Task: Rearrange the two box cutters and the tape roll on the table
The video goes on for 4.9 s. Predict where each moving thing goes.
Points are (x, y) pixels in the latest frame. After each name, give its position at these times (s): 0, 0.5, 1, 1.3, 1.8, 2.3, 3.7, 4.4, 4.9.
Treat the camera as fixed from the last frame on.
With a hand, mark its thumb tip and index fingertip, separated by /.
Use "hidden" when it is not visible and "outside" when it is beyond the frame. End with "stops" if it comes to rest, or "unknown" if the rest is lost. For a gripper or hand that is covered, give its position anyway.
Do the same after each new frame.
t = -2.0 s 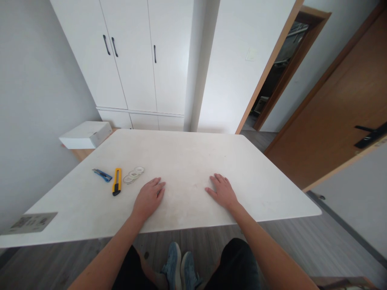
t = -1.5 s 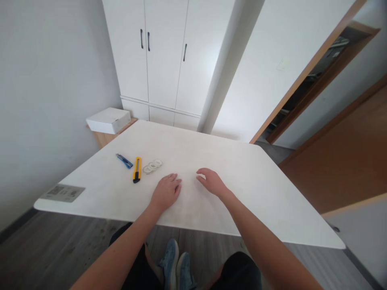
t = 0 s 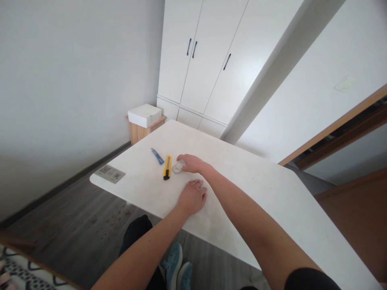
bunch of small clear tape rolls: (178, 167) (175, 169) (175, 170) (186, 170) (203, 169) (225, 183) (226, 185) (231, 185) (227, 184)
right hand: (182, 169)/(177, 160) (177, 174)/(171, 166) (176, 176)/(172, 168) (176, 176)/(172, 169) (203, 174)/(200, 166) (227, 190)/(222, 180) (227, 194)/(221, 181) (238, 190)/(233, 174) (227, 190)/(222, 180)

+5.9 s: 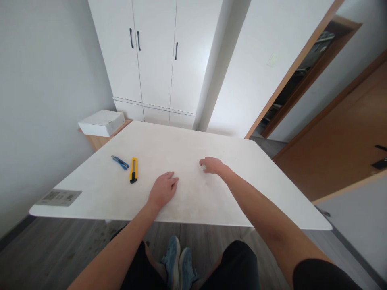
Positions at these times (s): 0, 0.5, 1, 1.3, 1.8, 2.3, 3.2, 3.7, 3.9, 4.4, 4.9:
yellow box cutter: (134, 170) (134, 170) (134, 170) (134, 170) (169, 160) (240, 183) stops
blue box cutter: (121, 163) (121, 163) (121, 163) (121, 163) (121, 163) (121, 163) (121, 163) (134, 163) (193, 174) (244, 192) (247, 193)
bunch of small clear tape rolls: (204, 167) (233, 170) (235, 171) stops
right hand: (206, 172)/(201, 166) (235, 176)/(230, 170) (209, 161)/(208, 159) (135, 170)/(141, 169) (175, 167)/(175, 166) (249, 186)/(243, 182) (148, 166)/(148, 168) (146, 165)/(145, 164) (200, 177)/(197, 175) (253, 196)/(246, 190) (191, 184)/(194, 175)

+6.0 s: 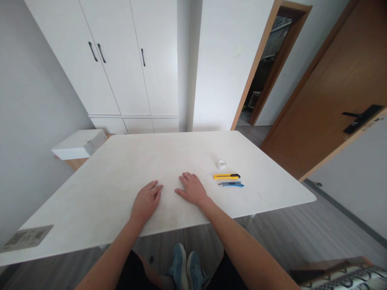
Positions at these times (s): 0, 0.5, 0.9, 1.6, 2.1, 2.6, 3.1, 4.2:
yellow box cutter: (227, 176) (227, 176) (227, 176) (227, 176) (227, 176) (227, 176) (224, 177) (228, 158)
blue box cutter: (232, 184) (232, 184) (232, 184) (232, 184) (232, 184) (227, 184) (230, 177) (231, 158)
right hand: (175, 190)/(179, 178) (176, 190)/(179, 178) (176, 190)/(178, 178) (176, 190)/(179, 178) (177, 189)/(179, 178) (229, 183)/(224, 181) (233, 179)/(229, 177) (220, 163)/(226, 161)

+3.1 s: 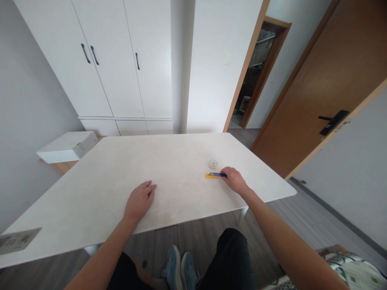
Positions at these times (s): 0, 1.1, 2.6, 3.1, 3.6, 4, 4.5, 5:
yellow box cutter: (215, 176) (218, 157) (112, 174) (81, 189) (85, 202) stops
blue box cutter: (220, 175) (221, 157) (114, 171) (81, 187) (84, 200) stops
bunch of small clear tape rolls: (213, 164) (213, 164) (110, 187) stops
right hand: (223, 177)/(220, 175) (211, 162)/(217, 160) (107, 180)/(117, 177) (77, 196)/(81, 194) (92, 179)/(98, 174) (183, 175)/(182, 174) (192, 188)/(193, 177) (192, 188)/(193, 177)

